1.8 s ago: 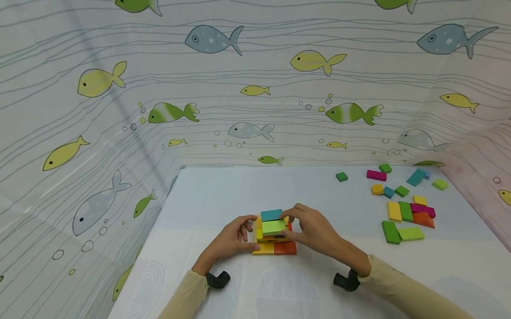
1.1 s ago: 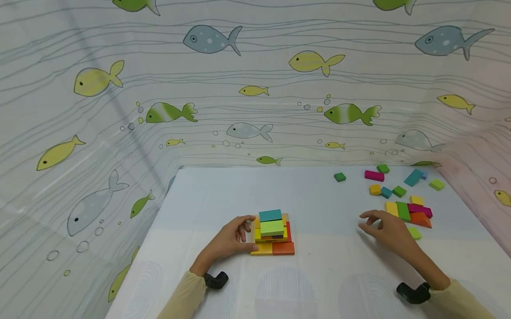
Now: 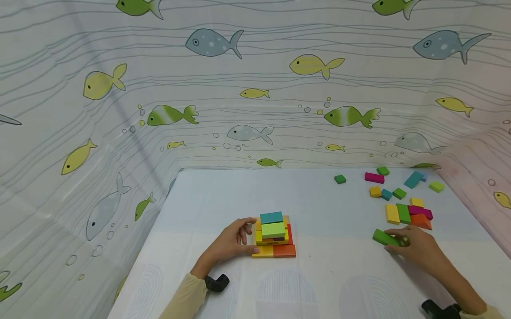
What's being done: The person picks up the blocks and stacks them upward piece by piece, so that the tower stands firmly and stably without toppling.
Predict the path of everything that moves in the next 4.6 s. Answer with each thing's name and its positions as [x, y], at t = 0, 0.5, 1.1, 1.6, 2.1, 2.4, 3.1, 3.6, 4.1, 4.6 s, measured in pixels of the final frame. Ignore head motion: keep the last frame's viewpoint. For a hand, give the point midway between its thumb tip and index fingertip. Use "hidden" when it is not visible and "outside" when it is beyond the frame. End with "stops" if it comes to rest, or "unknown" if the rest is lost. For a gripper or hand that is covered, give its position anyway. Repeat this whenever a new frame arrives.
long green block: [386, 238] [380, 234] [348, 215] [305, 209] [276, 212] [271, 215] stops
right hand: [384, 243] [378, 240] [348, 219] [304, 213] [274, 215] [269, 218] [317, 202] [384, 215] [393, 223] [389, 224]

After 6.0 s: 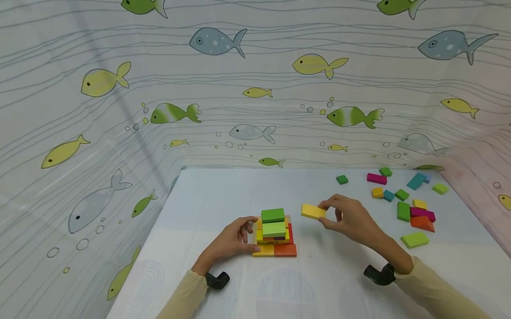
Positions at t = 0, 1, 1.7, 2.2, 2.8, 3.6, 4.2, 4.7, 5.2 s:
long yellow block: [313, 212] [275, 228] stops
long green block: [403, 211] [403, 211] [403, 211] [403, 211] [404, 209] [398, 210] [383, 202] [347, 196] [305, 200]
right hand: [315, 217] [277, 230] [284, 224] [347, 206] [400, 212] [401, 217] [385, 208] [349, 202] [307, 205]

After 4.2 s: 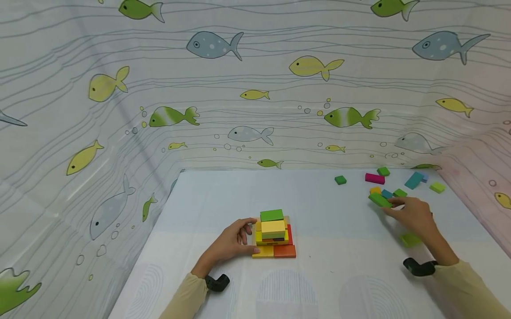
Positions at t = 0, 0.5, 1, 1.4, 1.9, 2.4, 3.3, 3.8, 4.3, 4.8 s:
long green block: [381, 201] [345, 195] [303, 200] [282, 206] [273, 213] stops
long lime-green block: [411, 239] [411, 239] [411, 239] [411, 239] [411, 239] [411, 239] [411, 239] [413, 237] [406, 236] [392, 223]
right hand: [383, 208] [347, 202] [305, 205] [284, 211] [273, 216] [290, 210] [396, 233] [415, 241] [412, 242] [395, 230]

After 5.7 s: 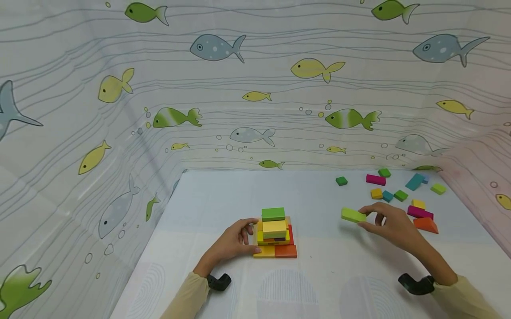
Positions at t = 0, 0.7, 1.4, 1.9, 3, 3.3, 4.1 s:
long lime-green block: [354, 215] [318, 211] [284, 219] [275, 223] stops
small dark green square block: [342, 181] [342, 181] [342, 181] [342, 181] [340, 179] [340, 179] [298, 185]
right hand: [357, 219] [319, 215] [286, 223] [277, 227] [331, 182] [340, 182] [296, 188]

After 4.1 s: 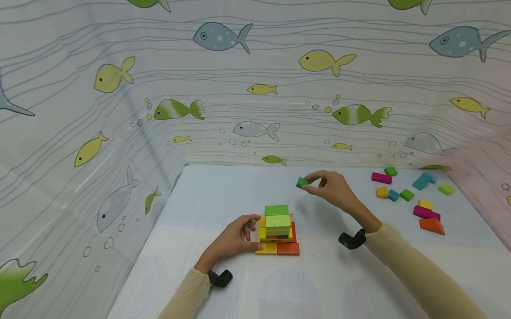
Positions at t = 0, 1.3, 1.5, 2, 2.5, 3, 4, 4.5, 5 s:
small dark green square block: [303, 183] [271, 207] stops
small yellow square block: [382, 192] [382, 192] [382, 192] [375, 192] [335, 187] [297, 199] [283, 207] stops
right hand: [301, 186] [350, 184] [374, 190] [374, 194] [335, 190] [295, 202] [321, 192] [386, 193] [393, 198]

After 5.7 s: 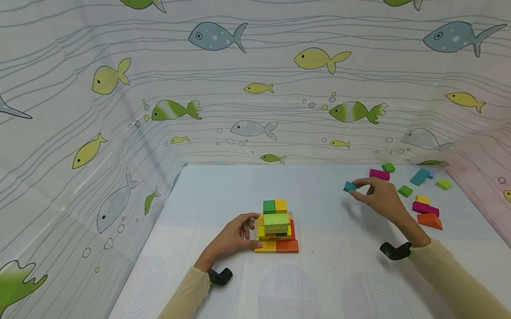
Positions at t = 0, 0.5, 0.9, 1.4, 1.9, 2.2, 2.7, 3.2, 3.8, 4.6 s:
small teal square block: [350, 187] [309, 197] [282, 212] [270, 217] stops
small green square block: [406, 191] [406, 191] [406, 191] [406, 191] [406, 191] [405, 191] [404, 191] [379, 184] [332, 188] [285, 216]
right hand: [348, 190] [308, 201] [279, 216] [268, 221] [326, 192] [381, 185] [403, 193] [376, 184] [330, 190] [284, 220]

